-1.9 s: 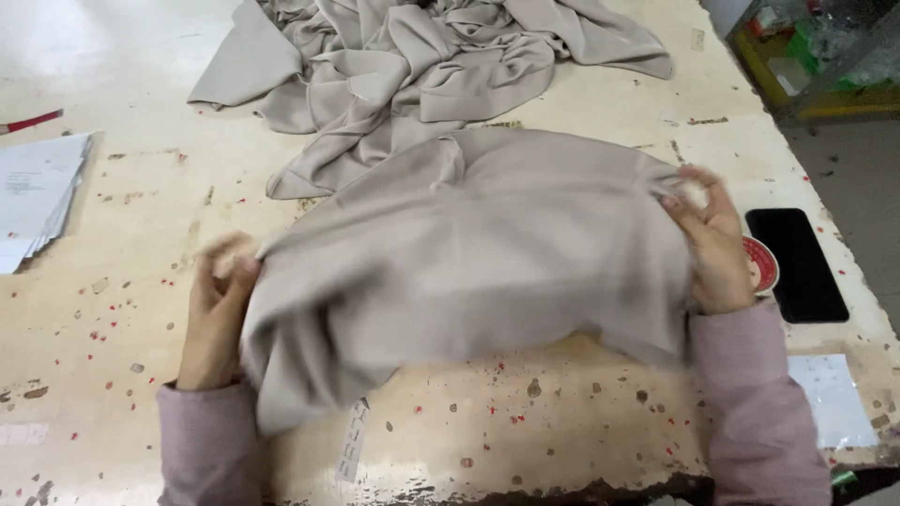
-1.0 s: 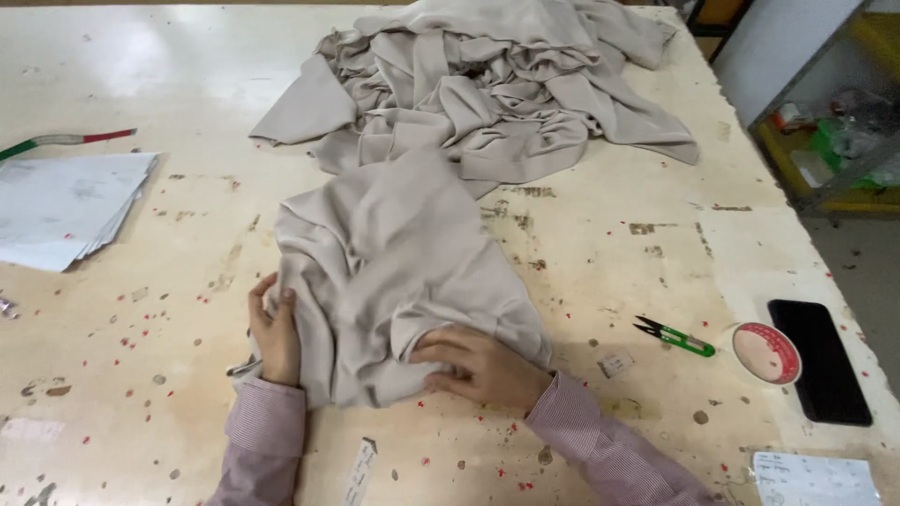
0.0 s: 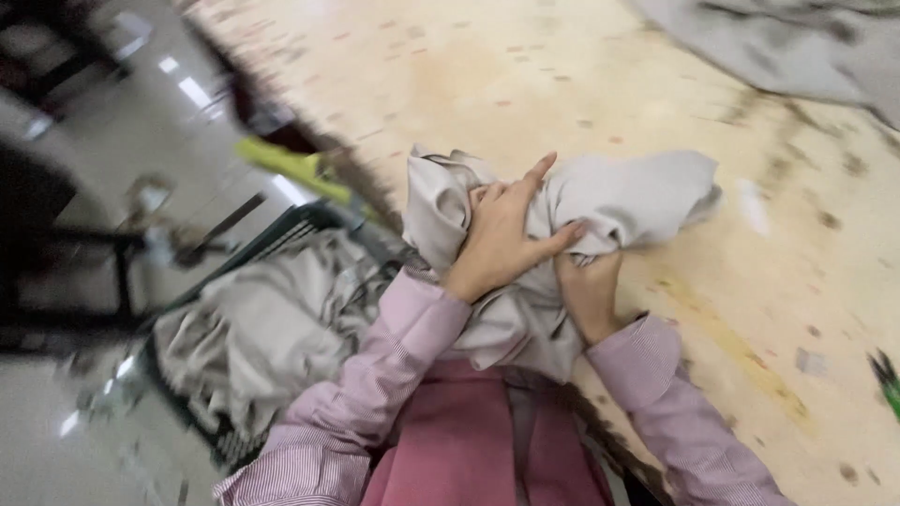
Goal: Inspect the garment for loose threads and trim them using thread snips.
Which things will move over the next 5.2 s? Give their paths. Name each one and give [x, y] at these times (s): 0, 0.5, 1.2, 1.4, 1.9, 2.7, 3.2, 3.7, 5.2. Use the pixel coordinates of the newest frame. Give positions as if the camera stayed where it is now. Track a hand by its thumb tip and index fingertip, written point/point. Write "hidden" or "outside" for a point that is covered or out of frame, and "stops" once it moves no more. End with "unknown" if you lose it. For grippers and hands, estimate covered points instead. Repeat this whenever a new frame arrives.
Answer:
beige garment: [541, 246] [270, 285] [298, 296] hidden hidden hidden hidden hidden hidden
beige trousers with elastic waistband: outside outside outside outside [808, 103] outside [895, 247] outside [882, 236]
left hand: [579, 234]/[555, 153] [316, 245]/[320, 229] [649, 169]/[674, 140] [684, 152]/[709, 120] [751, 214]/[764, 204] [693, 194]/[691, 178] [660, 192]/[662, 202] [639, 171]/[644, 177] [657, 169]/[684, 184]
right hand: [549, 233]/[557, 218] [339, 283]/[333, 259] [769, 255]/[809, 232] [837, 334]/[874, 324] [850, 334]/[897, 320] [848, 385]/[886, 355] [834, 380]/[828, 372] [864, 415]/[856, 401] outside

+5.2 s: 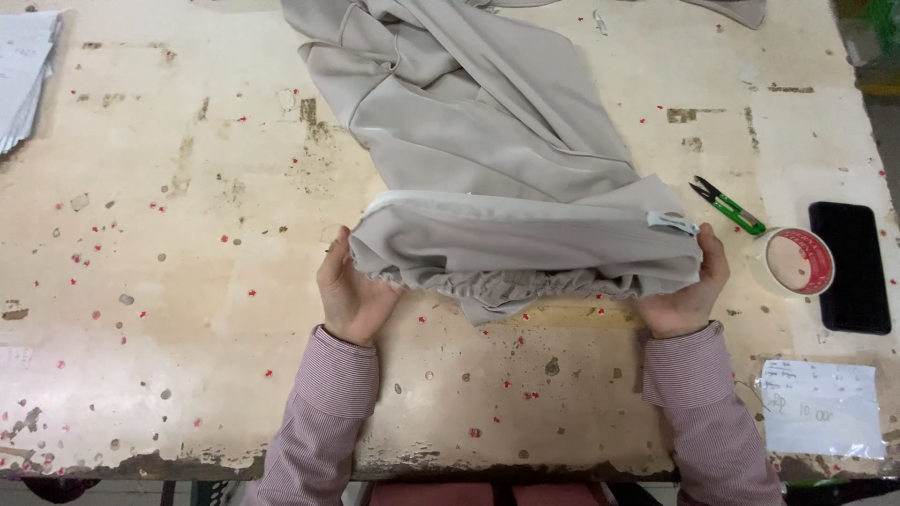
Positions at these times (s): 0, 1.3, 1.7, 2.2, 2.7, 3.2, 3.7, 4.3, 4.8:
beige trousers with elastic waistband: [506, 190] [468, 208] [472, 216] [509, 314] [511, 325] [520, 345] [520, 296] [530, 286] [526, 304]
left hand: [346, 227]/[383, 209] [247, 154]/[355, 157] [327, 279]/[316, 274] [240, 363]/[224, 344] [293, 335]/[317, 307] [437, 246]/[455, 210] [518, 191]/[514, 178] [542, 167]/[543, 193] [550, 191]/[549, 197]
right hand: [702, 234]/[667, 207] [749, 176]/[639, 150] [586, 272]/[580, 268] [723, 348]/[747, 349] [678, 339]/[661, 301] [590, 232]/[590, 210] [538, 185]/[531, 159] [540, 191]/[545, 181] [547, 206]/[553, 203]

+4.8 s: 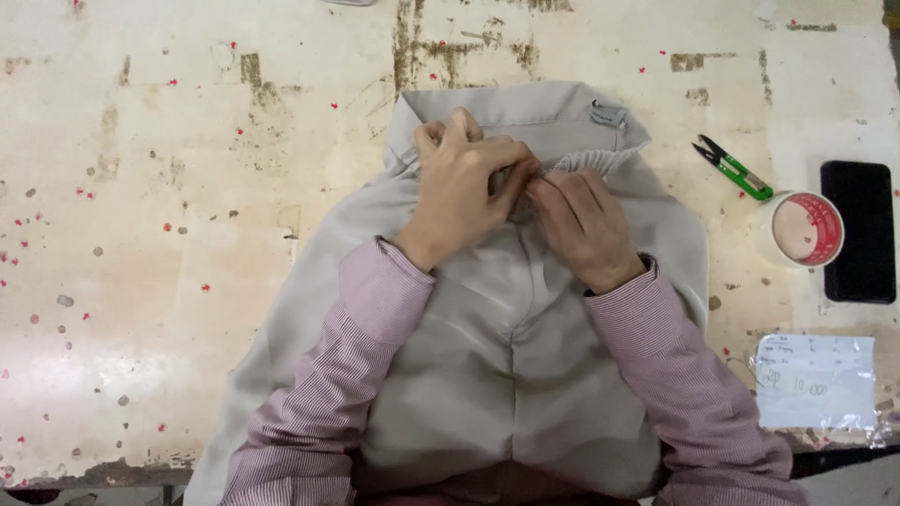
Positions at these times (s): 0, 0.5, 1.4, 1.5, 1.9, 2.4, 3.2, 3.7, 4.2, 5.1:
beige trousers with elastic waistband: [499, 302] [493, 300] [499, 307] [503, 310] [483, 322] [483, 323] [486, 324] [483, 320] [487, 316] [497, 306]
left hand: [528, 163]/[527, 170] [485, 131]/[487, 129] [514, 408]/[513, 402] [514, 427]/[516, 428] [499, 455]/[508, 452] [492, 352]/[472, 339] [458, 311]/[437, 277] [451, 304]/[445, 309] [501, 351]/[478, 343] [490, 370]/[482, 377]
right hand: [524, 182]/[530, 179] [483, 385]/[496, 377] [507, 296]/[511, 286] [508, 263]/[513, 259] [494, 223]/[499, 221] [484, 265]/[486, 264] [489, 282]/[496, 279] [461, 338]/[452, 330] [492, 299]/[488, 294] [495, 289]/[496, 289]

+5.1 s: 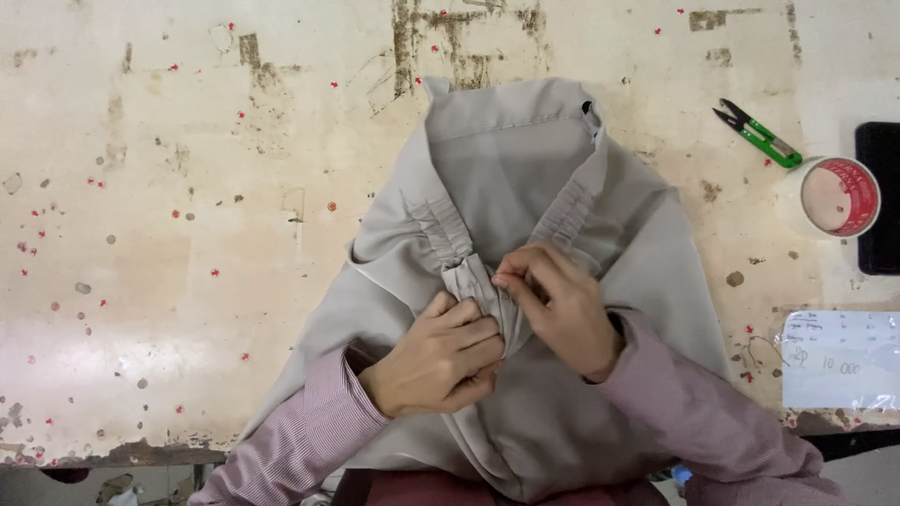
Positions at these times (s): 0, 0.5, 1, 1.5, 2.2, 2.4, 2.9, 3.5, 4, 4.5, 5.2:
beige trousers with elastic waistband: [499, 288] [498, 288] [494, 288] [496, 285] [503, 302] [504, 299] [511, 299] [486, 290] [477, 287] stops
green thread snips: [758, 134] [758, 134] [758, 134] [758, 134] [758, 134] [758, 134] [753, 134] [725, 176] [523, 343] [566, 273] [500, 315]
left hand: [492, 354]/[485, 362] [487, 332]/[443, 329] [481, 312]/[472, 323] [461, 294]/[440, 261] [471, 277]/[464, 282] [465, 268]/[459, 280] [463, 315]/[455, 286] [444, 334]/[428, 365] [444, 361]/[451, 389] [429, 361]/[420, 387] [433, 362]/[441, 379]
right hand: [497, 271]/[498, 271] [499, 266]/[499, 268] [487, 270]/[486, 265] [483, 308]/[482, 299] [465, 310]/[465, 307] [494, 287]/[491, 279] [765, 139]/[766, 126] [743, 156]/[713, 156] [486, 326]/[473, 317] [543, 291]/[533, 233] [490, 330]/[503, 300]

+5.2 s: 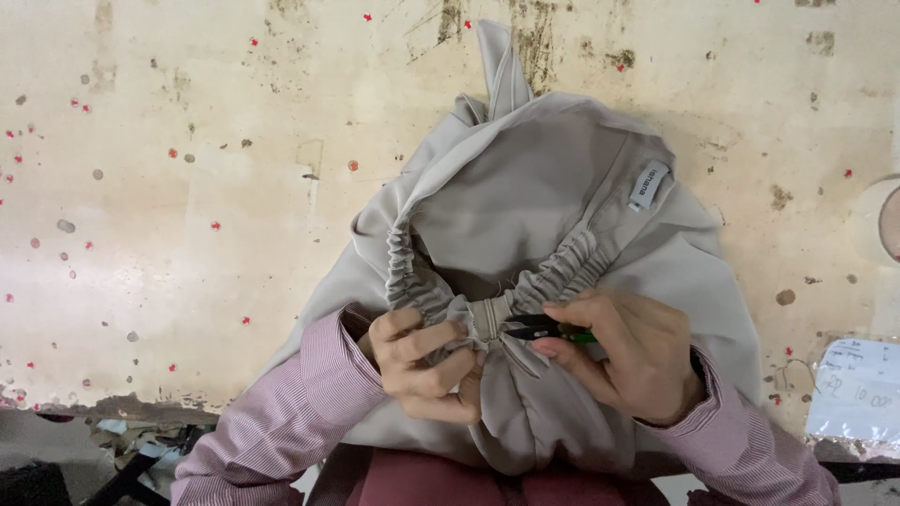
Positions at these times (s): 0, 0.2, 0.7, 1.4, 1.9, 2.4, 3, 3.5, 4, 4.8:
beige trousers with elastic waistband: [520, 288] [522, 289] [522, 289] [522, 291] [509, 274] stops
green thread snips: [551, 329] [551, 332] [552, 331] [567, 345] [529, 329] [525, 327] [531, 379] [563, 310] [522, 321] [530, 319]
left hand: [465, 373]/[472, 391] [483, 406]/[484, 413] [466, 370]/[471, 398] [474, 342]/[455, 373] [472, 316]/[465, 334] [473, 322]/[471, 336] [477, 327]/[467, 347] [462, 311]/[454, 333] [462, 308]/[459, 328] [468, 325]/[460, 344]
right hand: [536, 345]/[555, 311] [532, 344]/[550, 314] [534, 342]/[548, 316] [547, 354]/[561, 318] [514, 339]/[539, 314] [514, 336]/[536, 313] [522, 341]/[506, 330] [554, 331]/[571, 279] [519, 329]/[533, 304] [525, 325]/[536, 306]

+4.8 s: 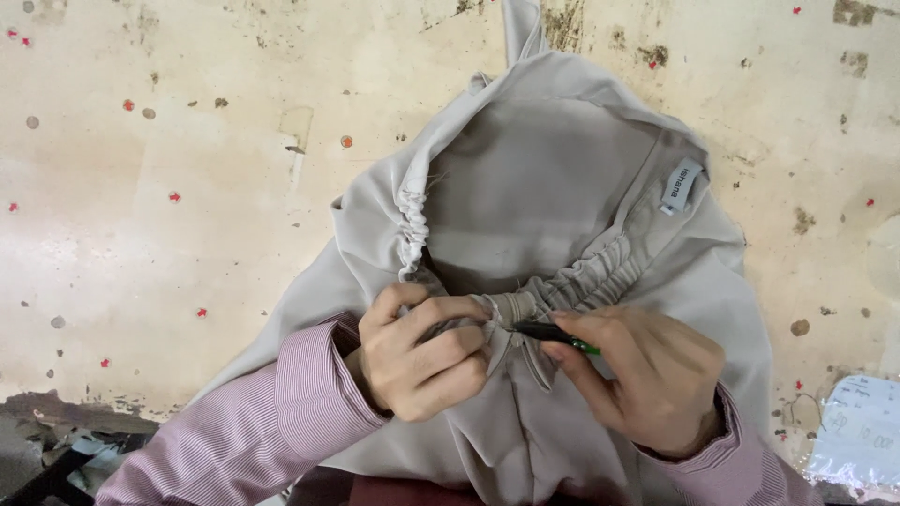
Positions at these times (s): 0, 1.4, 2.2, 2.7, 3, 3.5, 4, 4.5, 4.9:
beige trousers with elastic waistband: [532, 281] [529, 291] [536, 312] [544, 313] [538, 311] [526, 312] [539, 304] stops
green thread snips: [567, 337] [577, 348] [645, 333] [607, 364] [561, 378] [597, 396] [627, 322] [573, 326] [573, 327]
left hand: [485, 339]/[469, 363] [470, 346]/[458, 378] [516, 349]/[530, 327] [536, 330]/[530, 318] [524, 318]/[502, 333] [502, 285]/[491, 305] [515, 321]/[506, 313] [503, 329]/[505, 318] [498, 325]/[510, 317]
right hand: [550, 343]/[563, 321] [556, 356]/[562, 331] [587, 322]/[583, 308] [551, 313]/[558, 291] [569, 324]/[542, 312] [540, 349]/[539, 341] [566, 344]/[608, 293] [555, 322]/[580, 305] [555, 321]/[579, 308]

